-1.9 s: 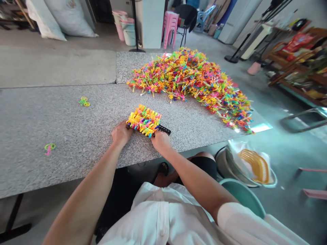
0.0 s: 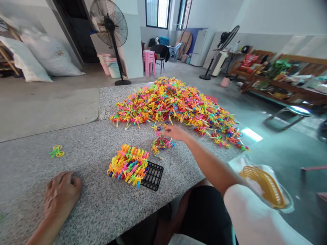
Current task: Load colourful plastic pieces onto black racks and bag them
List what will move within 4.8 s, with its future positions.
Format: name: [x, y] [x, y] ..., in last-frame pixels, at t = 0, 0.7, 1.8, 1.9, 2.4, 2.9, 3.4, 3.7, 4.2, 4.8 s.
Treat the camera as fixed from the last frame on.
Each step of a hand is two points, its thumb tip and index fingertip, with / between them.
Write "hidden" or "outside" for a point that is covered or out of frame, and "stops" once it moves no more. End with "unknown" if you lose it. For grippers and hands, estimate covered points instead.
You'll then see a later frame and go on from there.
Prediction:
green and yellow plastic piece: [57, 152] [57, 152] [71, 180] [69, 183] [126, 205] [136, 211] [145, 205] [152, 224] [155, 154] [153, 154]
left hand: [80, 179]/[82, 165] [69, 163]/[60, 163] [74, 184]/[69, 183] [77, 187]/[66, 192] [121, 209]/[123, 205] [136, 211]/[135, 212] [141, 210]/[140, 218] [148, 223]/[148, 219] [129, 182]/[128, 171] [146, 172]/[145, 165]
right hand: [163, 134]/[165, 133] [162, 148]/[160, 149] [162, 159]/[164, 159] [161, 164]/[163, 163] [136, 202]/[138, 197] [146, 206]/[146, 200] [145, 226]/[147, 225] outside/[153, 243] [151, 163]/[153, 165] [150, 164]/[151, 162]

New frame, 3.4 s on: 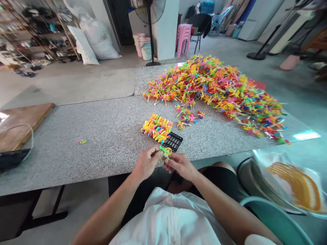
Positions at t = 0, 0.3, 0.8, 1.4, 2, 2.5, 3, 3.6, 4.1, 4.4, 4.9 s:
green and yellow plastic piece: [166, 152] [170, 164] [177, 126] [175, 126] [172, 127] [171, 128] [174, 126] [173, 126] [172, 127] [170, 128] hidden
left hand: [163, 152]/[161, 158] [167, 161]/[166, 161] [156, 137]/[155, 131] [168, 136]/[167, 131] [168, 135]/[167, 131] [168, 135]/[167, 131] [168, 136]/[167, 131] [168, 136]/[167, 131] [168, 135]/[167, 131] [168, 135]/[167, 131] [164, 135]/[164, 130]
right hand: [165, 160]/[165, 163] [169, 173]/[168, 174] [172, 133]/[173, 134] [171, 133]/[171, 133] [169, 133]/[171, 131] [169, 134]/[170, 132] [170, 132]/[171, 134] [171, 132]/[170, 132] [171, 133]/[170, 132] [169, 134]/[170, 132] [185, 126]/[182, 125]

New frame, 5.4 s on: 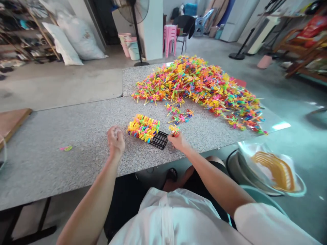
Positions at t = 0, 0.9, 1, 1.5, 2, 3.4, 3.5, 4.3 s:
yellow and red plastic piece: [174, 129] [160, 136] [160, 137] [167, 136] [165, 136] [163, 139] stops
left hand: [121, 132]/[119, 127] [133, 137]/[134, 131] [133, 137]/[134, 131] [131, 140]/[132, 137] [155, 147]/[157, 143] [153, 150]/[157, 145] [153, 150]/[157, 145] [142, 148]/[143, 148]
right hand: [169, 136]/[169, 139] [156, 141]/[158, 148] [156, 142]/[158, 149] [160, 140]/[159, 143] [161, 142]/[161, 144] [162, 145]/[161, 145] [162, 145]/[161, 145] [159, 144]/[158, 143]

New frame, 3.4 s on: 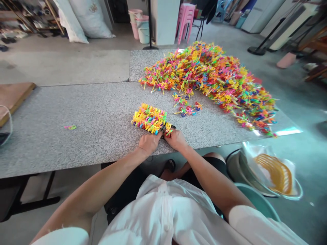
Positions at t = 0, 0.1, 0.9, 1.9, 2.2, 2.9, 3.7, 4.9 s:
yellow and red plastic piece: [168, 129] [168, 129] [167, 128] [152, 142] [153, 139] [151, 150] [173, 119] [170, 127]
left hand: [156, 138]/[160, 134] [156, 138]/[160, 134] [145, 135]/[147, 136] [140, 129]/[137, 126] [140, 129]/[138, 125] [141, 129]/[139, 125] [166, 133]/[168, 127] [160, 138]/[164, 132]
right hand: [166, 135]/[165, 135] [165, 135]/[165, 135] [163, 134]/[162, 133] [152, 150]/[153, 150] [151, 148]/[153, 149] [153, 153]/[154, 154] [174, 124]/[174, 128] [172, 133]/[173, 135]

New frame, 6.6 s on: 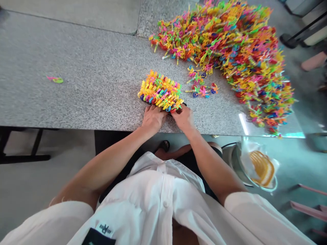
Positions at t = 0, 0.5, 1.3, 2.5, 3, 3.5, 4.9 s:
black rack loaded with colourful pieces: [161, 94] [161, 93] [157, 94] [143, 94] [145, 97] stops
yellow and red plastic piece: [177, 105] [177, 105] [169, 106] hidden hidden hidden hidden
green and blue plastic piece: hidden hidden hidden [181, 102] [176, 97] [167, 99] hidden
pink and teal plastic piece: hidden hidden hidden [206, 89] [206, 89] [206, 89] [182, 95]
left hand: [166, 115]/[167, 117] [167, 115]/[167, 116] [161, 115]/[160, 117] [125, 87]/[126, 77] [128, 94]/[130, 91] stops
right hand: [170, 109]/[171, 110] [169, 108]/[170, 109] [171, 111]/[169, 111] [181, 109]/[182, 110] [166, 103]/[167, 105] [164, 107]/[162, 106] [189, 102]/[186, 102]

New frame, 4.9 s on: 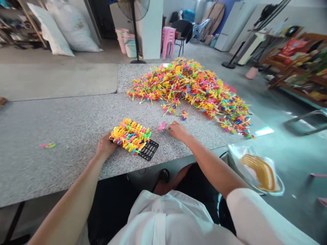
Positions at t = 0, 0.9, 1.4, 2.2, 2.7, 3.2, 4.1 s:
black rack loaded with colourful pieces: [133, 138] [140, 139] [139, 139] [132, 137] stops
pink and teal plastic piece: [162, 127] [153, 150] [149, 151] hidden hidden hidden hidden
orange and blue plastic piece: [184, 115] [184, 115] [184, 115] [184, 115] [177, 123] [176, 126] [152, 134]
left hand: [118, 139]/[119, 137] [124, 143]/[125, 138] [123, 143]/[124, 139] [118, 139]/[118, 137] stops
right hand: [170, 130]/[168, 130] [151, 155]/[150, 152] [149, 155]/[150, 154] [168, 130]/[168, 131] [175, 130]/[174, 130] [178, 128]/[178, 129] [150, 140]/[150, 139]

